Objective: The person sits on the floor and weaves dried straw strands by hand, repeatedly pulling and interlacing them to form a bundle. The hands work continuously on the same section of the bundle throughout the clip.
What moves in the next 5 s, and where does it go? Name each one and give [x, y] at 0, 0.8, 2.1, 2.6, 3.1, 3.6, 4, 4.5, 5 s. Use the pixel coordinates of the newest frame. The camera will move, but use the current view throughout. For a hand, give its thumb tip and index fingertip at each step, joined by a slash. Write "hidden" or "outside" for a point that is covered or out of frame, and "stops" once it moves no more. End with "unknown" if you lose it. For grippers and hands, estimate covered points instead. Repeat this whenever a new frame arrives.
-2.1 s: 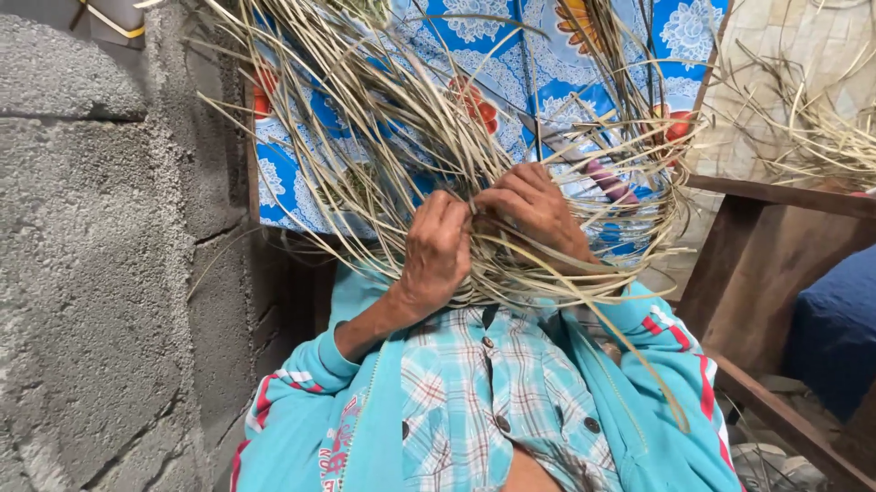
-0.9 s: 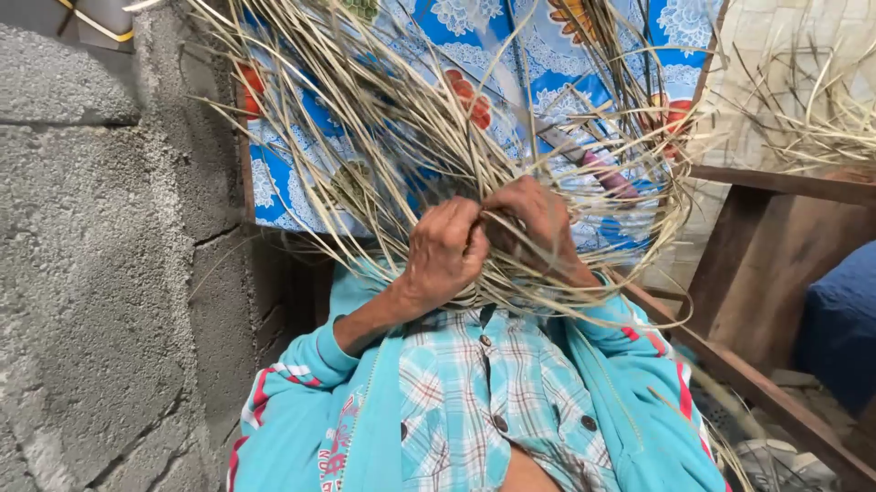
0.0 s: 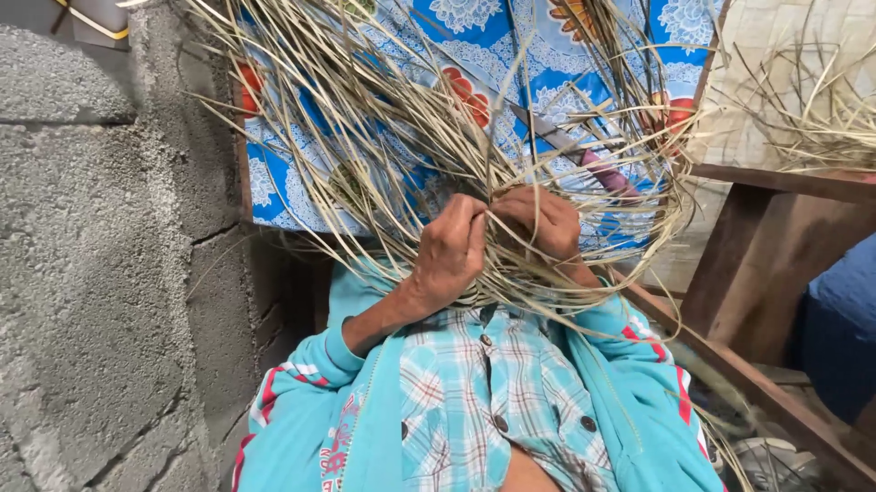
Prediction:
partly woven straw bundle: [489, 213] [496, 212] [502, 213] [502, 213] [498, 220] [500, 220] [496, 221] [507, 224] [517, 228]
left hand: [478, 211]/[485, 218] [486, 234]/[496, 224] [489, 207]/[491, 220] [492, 203]/[492, 219] [384, 53]/[389, 51] [480, 183]/[472, 192] [478, 213]/[472, 215] [491, 220]/[491, 226] [504, 232]/[502, 235]
right hand: [499, 229]/[490, 208] [508, 196]/[503, 192] [781, 194]/[804, 202] [494, 259]/[505, 196] [499, 251]/[492, 210] [505, 251]/[495, 213] [504, 251]/[496, 215] [527, 228]/[532, 201] [556, 266]/[552, 259]

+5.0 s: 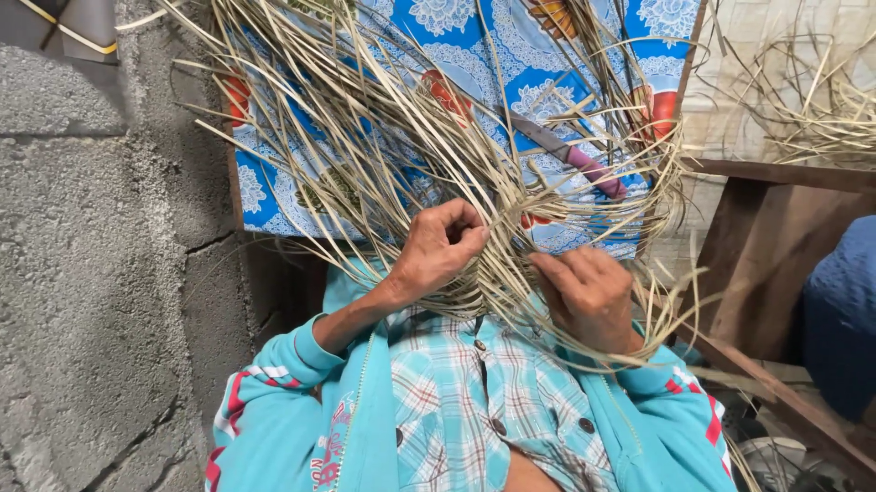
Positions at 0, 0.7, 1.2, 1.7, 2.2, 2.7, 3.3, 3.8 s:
left hand: [484, 231]/[483, 234] [487, 232]/[483, 236] [484, 232]/[481, 235] [484, 235]/[480, 241] [486, 238]/[485, 243] [487, 234]/[493, 230] [490, 234]/[493, 230] [491, 217]/[499, 219]
right hand: [536, 263]/[531, 256] [522, 259]/[522, 231] [516, 266]/[519, 228] [513, 268]/[517, 244] [497, 235]/[493, 224] [499, 243]/[501, 241] [496, 225]/[495, 218] [500, 224]/[503, 218]

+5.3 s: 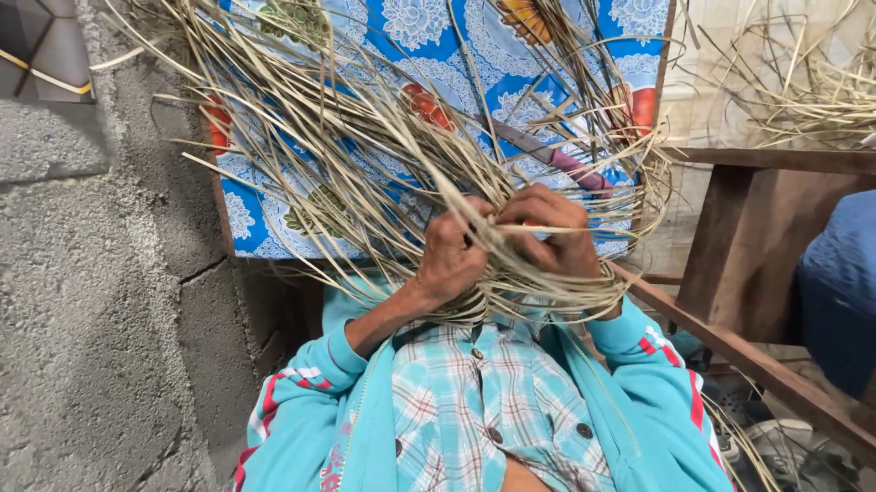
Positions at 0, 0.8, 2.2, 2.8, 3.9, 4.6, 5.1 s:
partly woven straw bundle: [490, 225] [494, 222] [500, 203] [514, 232] [533, 227] [506, 222] [513, 218]
left hand: [500, 232]/[497, 225] [497, 217]/[495, 220] [493, 228]/[490, 222] [505, 254]/[502, 264] [517, 257]/[521, 257] [493, 239]/[488, 242] [497, 238]/[501, 242]
right hand: [497, 229]/[495, 214] [472, 273]/[492, 259] [483, 257]/[491, 250] [536, 280]/[529, 272] [537, 419]/[531, 412] [507, 259]/[503, 258] [520, 252]/[518, 252]

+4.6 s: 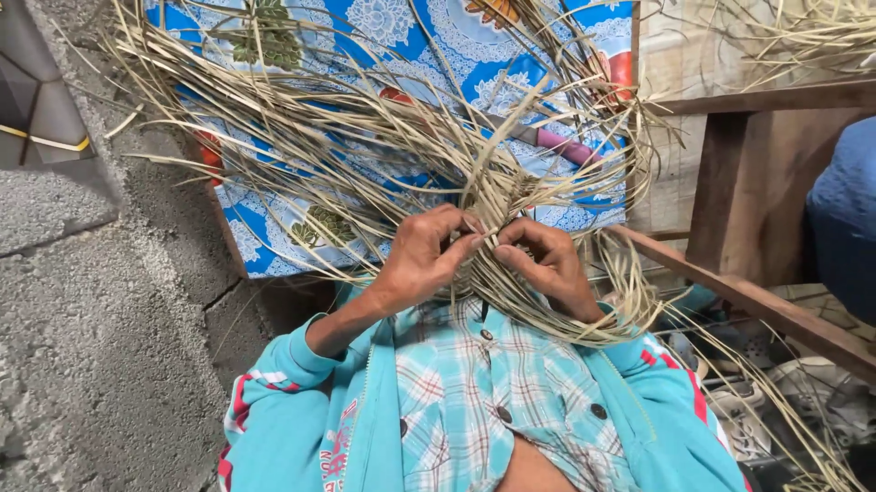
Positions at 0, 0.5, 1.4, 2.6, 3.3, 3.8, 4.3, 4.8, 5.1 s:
partly woven straw bundle: [493, 216] [499, 211] [504, 210] [510, 205] [520, 211] [525, 211] [530, 211] [534, 212] [535, 205]
left hand: [482, 234]/[478, 238] [486, 232]/[490, 236] [495, 226]/[498, 232] [509, 233]/[512, 232] [516, 227]/[521, 230] [521, 229]/[514, 236] [530, 235]/[527, 238] [532, 247]/[519, 251] [533, 243]/[527, 244]
right hand: [498, 251]/[495, 250] [511, 241]/[509, 242] [497, 249]/[498, 241] [516, 230]/[512, 221] [539, 252]/[535, 251] [670, 213]/[644, 206] [567, 267]/[561, 269] [468, 312]/[461, 305] [468, 316]/[460, 313]

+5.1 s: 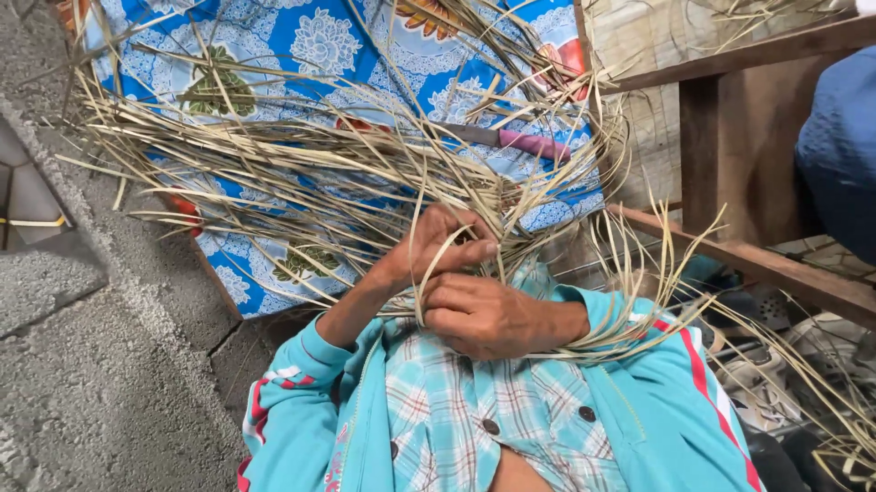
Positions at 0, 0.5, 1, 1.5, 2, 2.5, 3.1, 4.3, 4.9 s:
partly woven straw bundle: [493, 209] [494, 208] [487, 212] [477, 219] [480, 213] [494, 212] stops
left hand: [500, 247]/[497, 247] [492, 244]/[486, 246] [481, 253]/[475, 254] [474, 242]/[477, 248] [482, 237]/[476, 241] [493, 246]/[473, 253] [492, 238]/[475, 245] [478, 237]/[470, 244] [489, 238]/[478, 248]
right hand: [435, 334]/[432, 329] [422, 335]/[426, 336] [438, 348]/[435, 352] [495, 263]/[485, 253] [462, 252]/[450, 253] [430, 296]/[438, 296] [429, 303]/[433, 302] [441, 272]/[444, 270] [436, 293]/[431, 289]

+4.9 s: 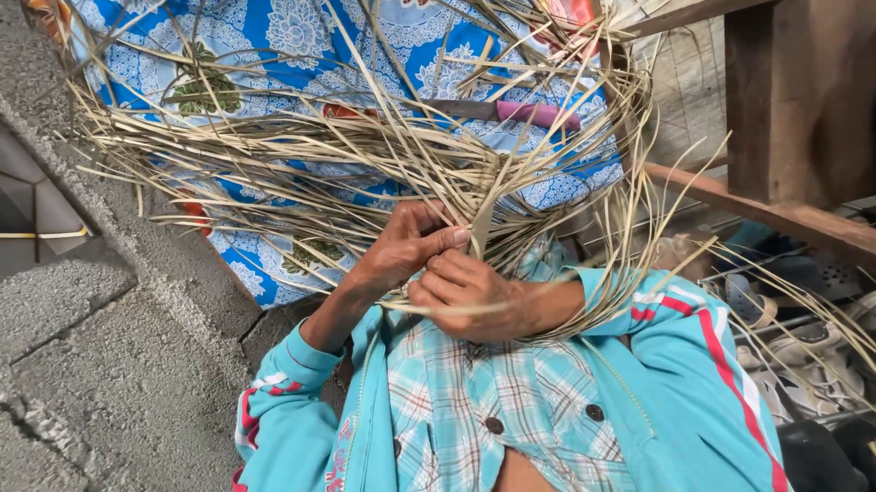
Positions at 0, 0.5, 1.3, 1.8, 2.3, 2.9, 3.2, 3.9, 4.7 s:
left hand: [473, 233]/[463, 243] [474, 233]/[464, 240] [469, 242]/[463, 243] [458, 244]/[452, 243] [322, 232]/[320, 214] [445, 228]/[451, 232] [447, 230]/[450, 241] [466, 246]/[475, 242] [482, 228]/[494, 231]
right hand: [416, 296]/[414, 290] [405, 304]/[403, 298] [455, 315]/[455, 310] [455, 326]/[458, 318] [447, 313]/[454, 307] [451, 313]/[448, 302] [457, 310]/[453, 304] [517, 265]/[507, 259] [498, 255]/[500, 252]

